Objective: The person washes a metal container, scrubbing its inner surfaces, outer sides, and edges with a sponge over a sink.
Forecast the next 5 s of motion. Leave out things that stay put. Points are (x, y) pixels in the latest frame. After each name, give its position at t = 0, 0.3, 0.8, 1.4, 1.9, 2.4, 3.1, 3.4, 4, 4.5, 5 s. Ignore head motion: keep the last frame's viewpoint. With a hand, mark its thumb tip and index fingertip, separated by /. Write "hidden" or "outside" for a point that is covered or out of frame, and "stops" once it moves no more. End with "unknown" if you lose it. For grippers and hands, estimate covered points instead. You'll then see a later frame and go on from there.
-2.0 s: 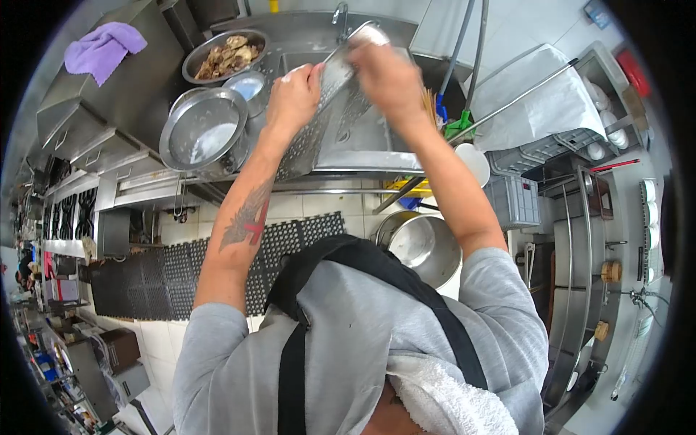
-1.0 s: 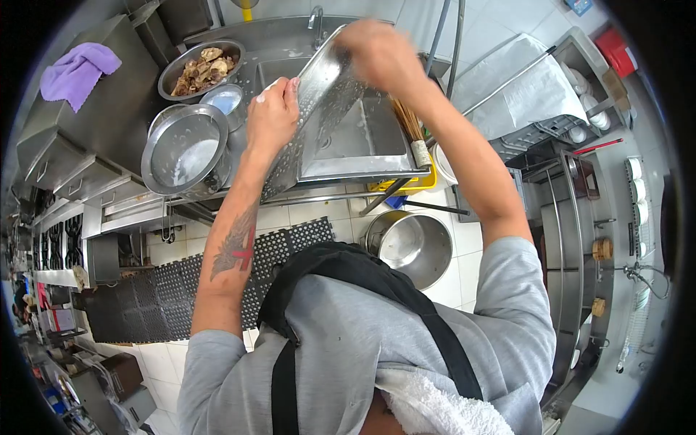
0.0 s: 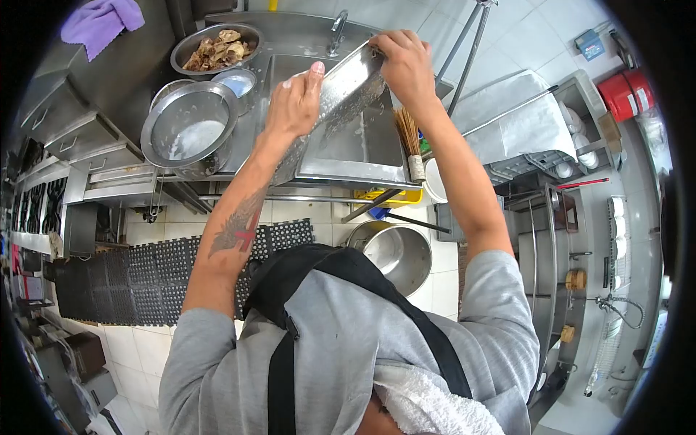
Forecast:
rectangular steel pan: (335, 103) (336, 104) (332, 108) (317, 114) (302, 117) (314, 96) (300, 108) (283, 118) (317, 107) (311, 99) (305, 112)
dark scouring sponge: (375, 47) (391, 44) hidden hidden hidden hidden (381, 37) (354, 33) hidden hidden hidden
left hand: (318, 66)/(318, 83) (328, 72)/(316, 87) (319, 71)/(309, 89) (302, 58)/(306, 82) (284, 67)/(294, 77) (263, 64)/(278, 87) (276, 76)/(264, 95) (295, 44)/(281, 64) (282, 29)/(288, 50) (285, 25)/(276, 52) (295, 28)/(285, 51)
right hand: (380, 51)/(369, 44) (403, 42)/(391, 34) (387, 54)/(373, 46) (357, 64)/(344, 52) (326, 76)/(315, 70) (268, 126)/(259, 116) (379, 34)/(381, 27) (354, 36)/(355, 30) (314, 77)/(320, 45) (306, 102)/(314, 73) (325, 64)/(340, 36)

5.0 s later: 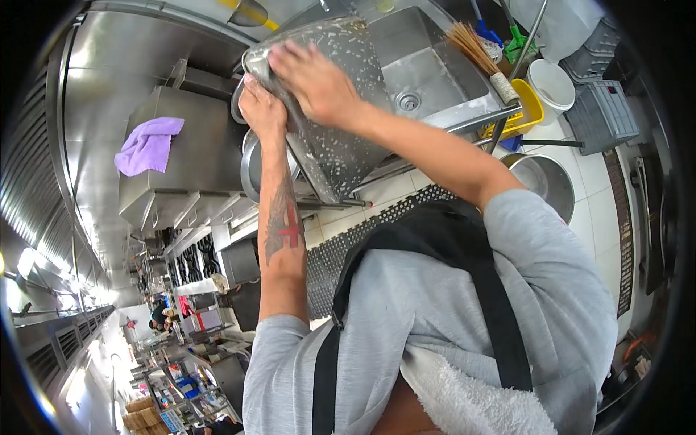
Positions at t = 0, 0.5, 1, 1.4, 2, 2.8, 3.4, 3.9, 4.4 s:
rectangular steel pan: (323, 117) (314, 115) (311, 103) (309, 133) (331, 102) (286, 127) (271, 138) (273, 149) (267, 152)
dark scouring sponge: hidden (285, 54) (285, 61) (258, 122) (262, 131) (267, 144) (248, 156) (278, 87) (249, 157)
left hand: (247, 76)/(268, 86) (242, 87)/(266, 100) (276, 105)/(292, 112) (253, 136)/(263, 127) (270, 128)/(295, 123) (240, 145)/(265, 159) (237, 160)/(257, 169) (233, 159)/(253, 162) (242, 165)/(262, 166)
right hand: (290, 81)/(272, 57) (296, 69)/(283, 43) (284, 59)/(278, 55) (248, 117)/(241, 111) (288, 135)/(276, 130) (284, 143)/(267, 143) (260, 153)/(241, 153) (282, 89)/(267, 90) (254, 146)/(239, 153)

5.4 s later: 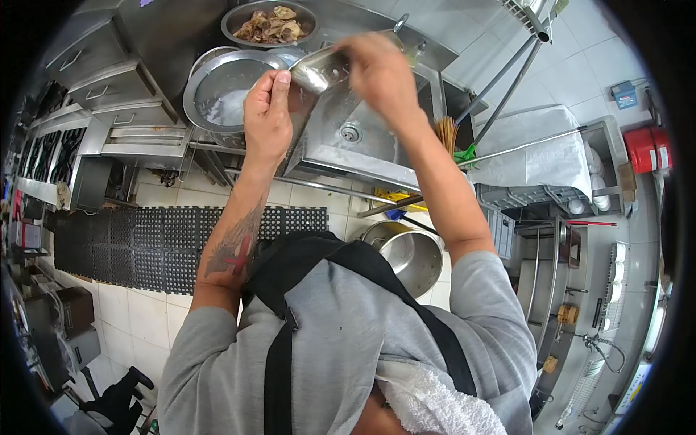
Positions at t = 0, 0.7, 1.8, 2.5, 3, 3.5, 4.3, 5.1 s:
rectangular steel pan: (326, 87) (341, 69) (340, 87) (344, 85) (345, 86) (339, 90) (329, 90) (328, 93)
dark scouring sponge: (340, 60) (322, 76) (331, 82) (328, 88) (322, 84) (327, 81) (346, 52) (323, 89)
left hand: (284, 72)/(300, 82) (277, 48)/(294, 62) (288, 34)/(300, 52) (282, 33)/(300, 49) (281, 34)/(297, 54) (279, 38)/(293, 60) (271, 38)/(285, 56) (262, 45)/(271, 58)
right hand: (357, 56)/(341, 47) (326, 90)/(313, 71) (309, 102)/(322, 72) (319, 92)/(326, 65) (309, 105)/(311, 75) (311, 103)/(321, 71) (337, 61)/(346, 38) (307, 108)/(313, 81)

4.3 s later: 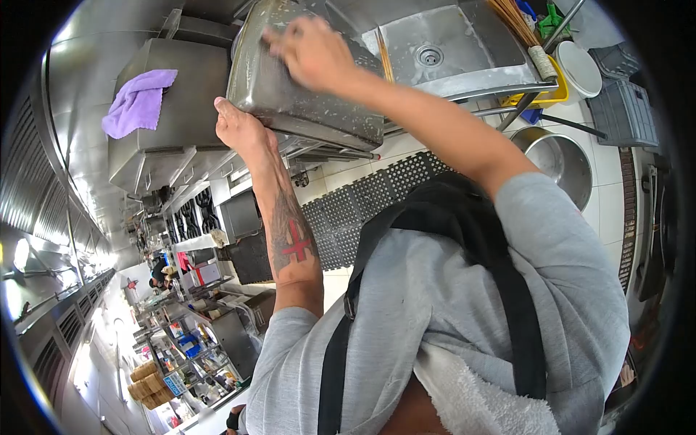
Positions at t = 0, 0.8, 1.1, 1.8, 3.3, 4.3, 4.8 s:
rectangular steel pan: (304, 76) (312, 75) (310, 73) (295, 77) (269, 79) (266, 100) (280, 101)
dark scouring sponge: (276, 43) (284, 92) (279, 78) (328, 109) hidden (250, 80) (268, 28)
left hand: (216, 102)/(243, 94) (221, 106)/(242, 99) (220, 105)/(246, 96) (214, 106)/(242, 93) (232, 108)/(252, 99) (235, 114)/(252, 107) (229, 118)/(252, 115)
right hand: (280, 55)/(262, 37) (291, 113)/(264, 102) (291, 101)/(263, 88) (329, 117)/(305, 104) (258, 72)/(241, 81) (247, 63)/(234, 75) (278, 26)/(256, 26)

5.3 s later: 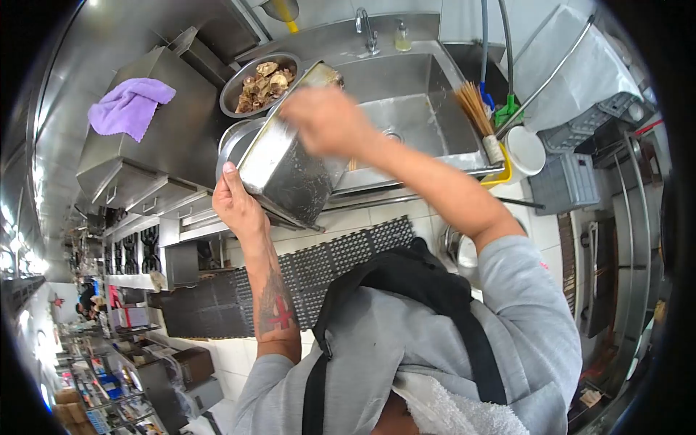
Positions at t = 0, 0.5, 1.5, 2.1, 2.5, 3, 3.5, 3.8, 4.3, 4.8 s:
rectangular steel pan: (296, 156) (300, 138) (288, 151) (290, 142) (289, 142) (295, 143) (303, 144) (301, 143) (300, 143) (297, 146)
dark scouring sponge: hidden hidden hidden hidden hidden hidden (307, 92) (306, 86) (305, 77) (314, 67)
left hand: (225, 165)/(246, 161) (216, 163)/(238, 159) (243, 103)/(236, 118) (234, 101)/(226, 117) (238, 110)/(228, 125) (254, 93)/(239, 97) (280, 70)/(268, 71) stops
right hand: (302, 122)/(290, 115) (277, 169)/(262, 156) (282, 94)/(274, 83) (284, 123)/(276, 97) (293, 94)/(301, 66) (314, 66)/(308, 71) (303, 107)/(301, 86) (307, 86)/(306, 66) (308, 83)/(308, 61) (301, 84)/(302, 65)

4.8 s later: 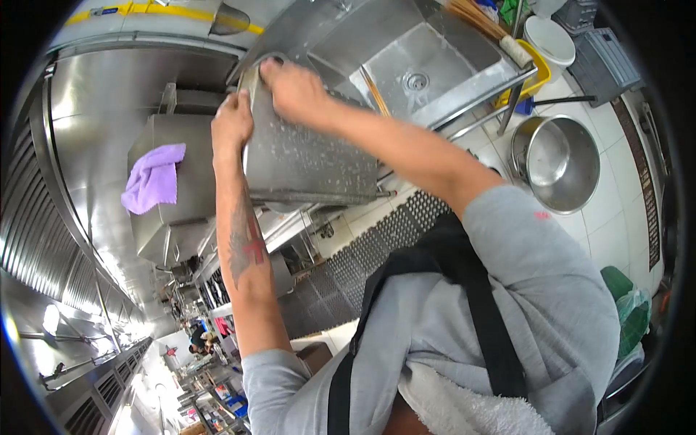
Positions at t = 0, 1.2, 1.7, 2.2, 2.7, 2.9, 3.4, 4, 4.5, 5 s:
rectangular steel pan: (308, 141) (313, 126) (312, 125) (310, 130) (307, 132) (306, 134) (311, 125) (301, 130) (296, 126) (301, 120)
dark scouring sponge: (274, 64) hidden (290, 75) (279, 55) hidden hidden hidden hidden hidden hidden
left hand: (244, 86)/(239, 92) (257, 78)/(235, 96) (259, 77)/(237, 91) (255, 81)/(235, 95) (240, 86)/(236, 91) (237, 91)/(236, 94) (241, 84)/(237, 85) (234, 102)/(244, 112) (237, 94)/(247, 116) (242, 104)/(249, 124)
right hand: (273, 87)/(263, 69) (283, 76)/(277, 62) (294, 88)/(283, 68) (284, 73)/(273, 60) (280, 87)/(268, 72) (279, 97)/(264, 82) (273, 37)/(269, 35) (263, 100)/(259, 99) (267, 69)/(258, 65) (284, 50)/(277, 39)

